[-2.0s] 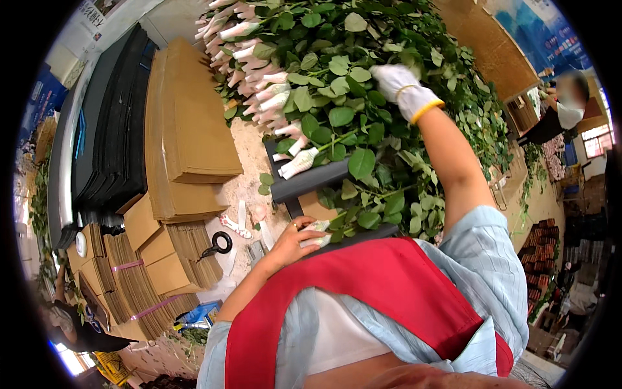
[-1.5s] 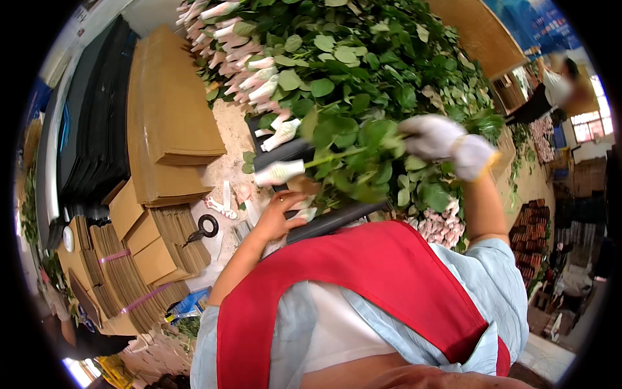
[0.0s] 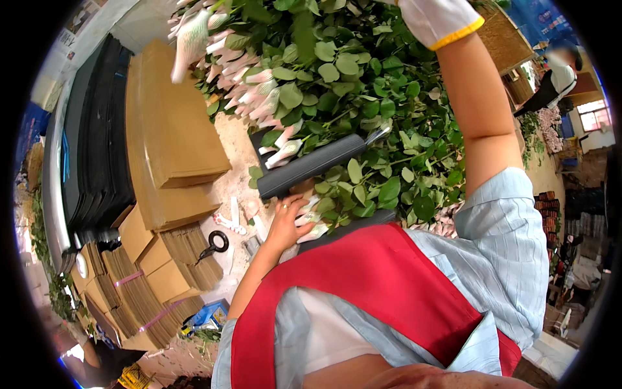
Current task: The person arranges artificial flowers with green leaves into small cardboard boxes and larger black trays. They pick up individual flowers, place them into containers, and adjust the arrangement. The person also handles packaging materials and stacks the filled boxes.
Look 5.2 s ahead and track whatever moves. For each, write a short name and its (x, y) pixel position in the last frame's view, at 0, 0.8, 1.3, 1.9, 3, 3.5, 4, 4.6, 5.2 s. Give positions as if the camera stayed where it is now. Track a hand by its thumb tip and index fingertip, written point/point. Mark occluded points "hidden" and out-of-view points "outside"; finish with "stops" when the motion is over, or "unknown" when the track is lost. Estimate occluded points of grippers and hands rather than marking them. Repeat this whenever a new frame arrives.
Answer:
leafy rose with white net sleeve: (301, 19) (365, 152) (353, 192) (353, 192) (353, 192) hidden hidden hidden hidden
small bunch of sleeved roses: hidden hidden hidden (335, 51) (284, 8) outside outside hidden hidden
left hand: (311, 225)/(306, 202) (306, 217)/(299, 195) (311, 216)/(304, 203) (305, 212)/(299, 202) (307, 209)/(302, 198) (294, 209)/(289, 199) (299, 209)/(294, 200) (300, 212)/(295, 202) (310, 223)/(302, 204)
right hand: outside (451, 107)/(446, 107) (397, 93)/(393, 87) (402, 50)/(383, 39) outside outside (345, 24)/(342, 28) (377, 100)/(371, 78) (386, 66)/(388, 48)

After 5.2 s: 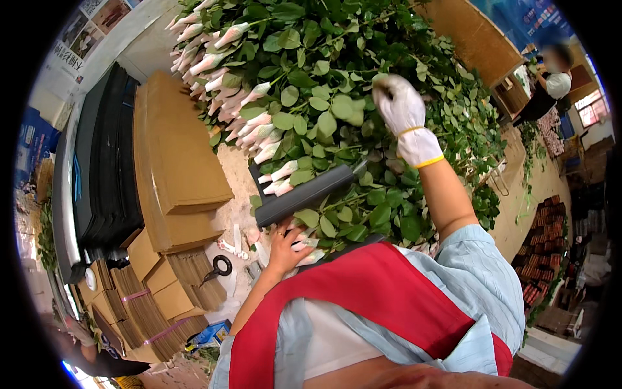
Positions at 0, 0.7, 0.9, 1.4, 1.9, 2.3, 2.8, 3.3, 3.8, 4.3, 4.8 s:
pink rose with leafy stem: (326, 109) (339, 208) (313, 217) (312, 209) (319, 212) (315, 208) (314, 210) (298, 220) (306, 215) (310, 213) (315, 211)
white foam net sleeves: hidden hidden hidden (304, 227) (299, 233) (308, 258) (279, 265) hidden hidden hidden hidden
pink rose with leafy stem: hidden hidden hidden hidden hidden hidden (332, 237) (328, 133) (319, 132) (313, 132) hidden
left hand: (310, 248)/(302, 230) (300, 237)/(297, 217) (301, 231)/(299, 218) (294, 229)/(293, 222) (270, 234)/(269, 232) (299, 268)/(296, 264) (282, 276)/(272, 265) (319, 263)/(315, 240) (320, 261)/(317, 242) (314, 248)/(312, 232) (310, 240)/(302, 222)
right hand: (375, 93)/(376, 74) (385, 191)/(379, 179) (325, 236)/(322, 219) (339, 229)/(310, 227) (345, 233)/(320, 227) (345, 229)/(317, 226) (343, 231)/(319, 230) (329, 182)/(319, 172) (326, 229)/(328, 224) (319, 226)/(319, 219) (340, 129)/(340, 117)

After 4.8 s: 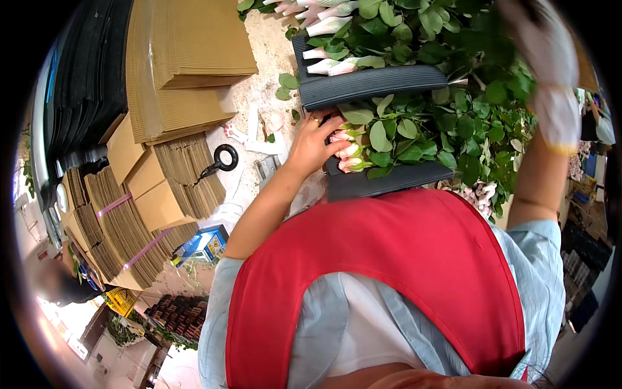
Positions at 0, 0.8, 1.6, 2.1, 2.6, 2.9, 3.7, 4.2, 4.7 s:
leafy rose with white net sleeve: (466, 53) (508, 109) (461, 87) hidden hidden hidden hidden hidden hidden
black corrugated wrapping sheet: (373, 86) (373, 86) (373, 86) (373, 86) (368, 46) (414, 195) (369, 159) (355, 147) (390, 165)
small brown cardboard card: hidden hidden hidden hidden hidden hidden (129, 137) (130, 150) (373, 84)
left hand: (344, 144)/(341, 120) (344, 142)/(344, 120) (347, 145)/(348, 118) (325, 153)/(321, 146) (354, 156)/(347, 130) (336, 143)/(337, 131) (338, 181)/(345, 161) (348, 167)/(353, 153) (337, 182)/(344, 163)
right hand: (450, 28)/(448, 16) (581, 104)/(580, 70) (444, 123)/(436, 107) (479, 21)/outside (501, 2)/outside (428, 121)/(421, 114) (409, 186)/(389, 165) (121, 174)/(118, 162) (360, 118)/(327, 65)

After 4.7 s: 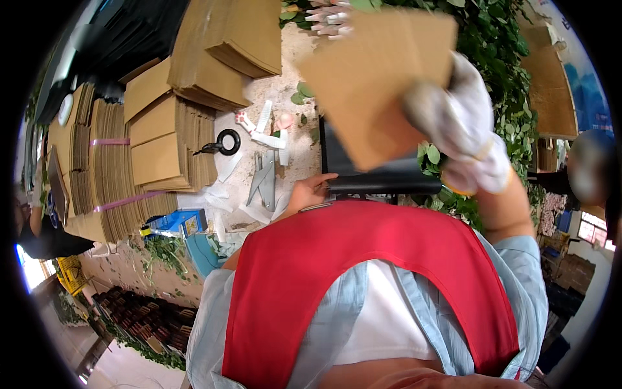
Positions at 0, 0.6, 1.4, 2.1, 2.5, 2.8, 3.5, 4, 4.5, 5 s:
black corrugated wrapping sheet: (379, 177) (381, 176) (410, 135) (410, 135) (410, 135) (410, 135) (410, 135) (410, 135) hidden hidden
small brown cardboard card: (389, 88) (355, 146) (358, 140) (359, 125) stops
small brown cardboard card: (335, 78) (267, 112) stops
leafy rose with white net sleeve: hidden hidden (406, 23) (407, 163) (393, 168) (394, 175) (376, 171) hidden hidden hidden
leafy rose with white net sleeve: hidden hidden hidden hidden (412, 28) (438, 8) (378, 160) hidden hidden hidden
leafy rose with white net sleeve: hidden hidden hidden hidden hidden hidden hidden (395, 123) (398, 149) (399, 150)
left hand: (324, 192)/(334, 175) (323, 203)/(336, 184) (341, 166)/(350, 155) (334, 138)/(349, 138) (327, 182)/(340, 166) (333, 187)/(342, 171) (327, 179)/(335, 164) (336, 177)/(337, 154) (337, 170)/(345, 154) (327, 174)/(337, 143)
right hand: (380, 103)/(364, 64) (384, 149)/(379, 153) (445, 66)/(440, 56) (481, 157)/(479, 153) (457, 72)/(450, 57) (484, 37)/(480, 24) (454, 126)/(454, 108) (476, 142)/(472, 125) (464, 134)/(461, 116) (429, 105)/(419, 92)

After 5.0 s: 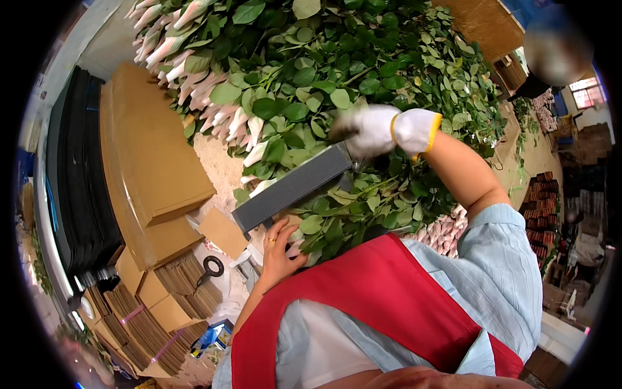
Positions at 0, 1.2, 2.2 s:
leafy rose with white net sleeve: hidden (360, 15) outside
right hand: (356, 137)/(340, 129) (426, 25)/(412, 14) (490, 6)/outside

